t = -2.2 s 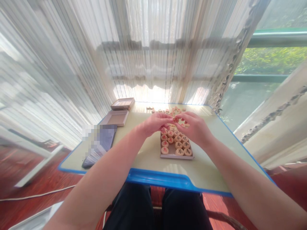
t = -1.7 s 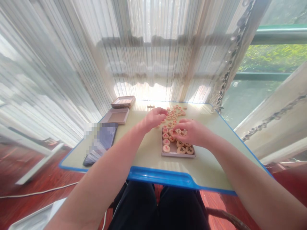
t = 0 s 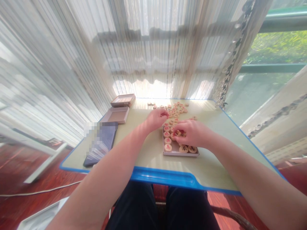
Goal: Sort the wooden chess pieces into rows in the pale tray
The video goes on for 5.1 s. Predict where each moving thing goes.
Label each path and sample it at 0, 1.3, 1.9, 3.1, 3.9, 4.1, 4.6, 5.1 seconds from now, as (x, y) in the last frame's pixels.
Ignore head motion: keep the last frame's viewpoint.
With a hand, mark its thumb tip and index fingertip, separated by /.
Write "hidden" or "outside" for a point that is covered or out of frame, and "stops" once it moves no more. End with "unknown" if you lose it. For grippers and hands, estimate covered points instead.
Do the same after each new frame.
round wooden chess piece with red character: hidden hidden (174, 109) (173, 109) (177, 146) stops
left hand: (166, 117)/(169, 117) (159, 109)/(161, 110) (156, 113)/(160, 111) (160, 113)/(162, 114) (162, 115)/(165, 115) stops

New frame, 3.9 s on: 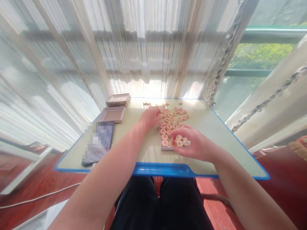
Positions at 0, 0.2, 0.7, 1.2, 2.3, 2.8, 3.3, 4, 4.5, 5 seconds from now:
round wooden chess piece with red character: hidden hidden hidden hidden hidden hidden hidden (182, 118) (183, 117) (170, 137)
left hand: (158, 114)/(161, 115) (158, 113)/(161, 114) (159, 113)/(162, 114) (160, 113)/(162, 114) (160, 114)/(162, 115) (159, 114)/(163, 114) (159, 117)/(164, 116) (156, 115)/(162, 115) (157, 115)/(161, 113) (158, 122)/(162, 119)
right hand: (177, 147)/(171, 140) (177, 147)/(172, 144) (175, 146)/(171, 149) (177, 146)/(170, 145) (178, 149)/(171, 146) (178, 146)/(171, 142) (179, 122)/(173, 121) (182, 118)/(182, 119) (182, 119)/(183, 118) (173, 143)/(173, 141)

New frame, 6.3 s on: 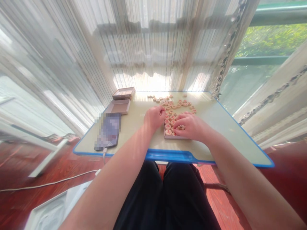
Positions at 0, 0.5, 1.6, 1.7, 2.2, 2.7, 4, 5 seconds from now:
left hand: (162, 111)/(165, 111) (162, 112)/(165, 112) (157, 111)/(159, 105) (158, 110)/(159, 106) (159, 111)/(159, 107) (162, 110)/(162, 107) (168, 114)/(166, 110) (158, 111)/(161, 108)
right hand: (175, 129)/(175, 131) (177, 127)/(176, 132) (176, 108)/(173, 108) (173, 106)/(170, 106) (179, 110)/(180, 111) (179, 111)/(179, 107) (176, 126)/(176, 128) (180, 117)/(176, 117)

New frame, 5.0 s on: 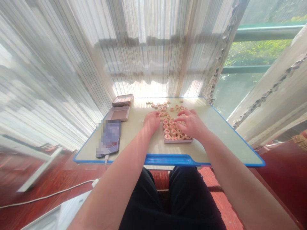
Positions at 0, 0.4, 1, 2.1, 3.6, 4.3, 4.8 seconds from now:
left hand: (157, 117)/(160, 114) (154, 118)/(158, 114) (154, 117)/(159, 115) (155, 120)/(160, 116) (158, 120)/(161, 119) (166, 120)/(169, 118) (167, 118)/(168, 117)
right hand: (178, 123)/(174, 123) (171, 111)/(166, 110) (168, 111)/(169, 112) (177, 140)/(174, 138) (182, 137)/(177, 134) (182, 120)/(179, 120) (178, 120)/(177, 119)

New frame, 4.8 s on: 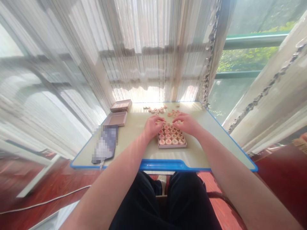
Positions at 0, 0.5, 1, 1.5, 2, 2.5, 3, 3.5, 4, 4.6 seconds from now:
left hand: (162, 122)/(164, 121) (161, 123)/(164, 121) (158, 123)/(162, 121) (157, 124)/(161, 121) (156, 123)/(160, 122) (159, 126)/(160, 125) (160, 125)/(161, 125) (159, 124)/(160, 124) (157, 123)/(158, 123) (160, 129)/(159, 129)
right hand: (174, 124)/(172, 124) (174, 125)/(172, 125) (178, 126)/(177, 126) (180, 123)/(178, 122) (172, 125)/(172, 125) (176, 123)/(175, 124) (178, 122)/(176, 120) (180, 122)/(177, 122) (180, 125)/(179, 125) (181, 128)/(179, 128)

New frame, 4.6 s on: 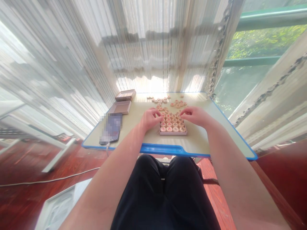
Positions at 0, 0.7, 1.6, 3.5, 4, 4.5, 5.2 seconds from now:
left hand: (162, 118)/(161, 118) (162, 119)/(162, 118) (158, 117)/(161, 116) (109, 96)/(114, 96) unknown
right hand: (182, 117)/(181, 117) (184, 116)/(182, 116) (183, 119)/(180, 120) (129, 95)/(136, 92) (129, 97)/(134, 94) (133, 96)/(134, 100) (133, 98)/(133, 97)

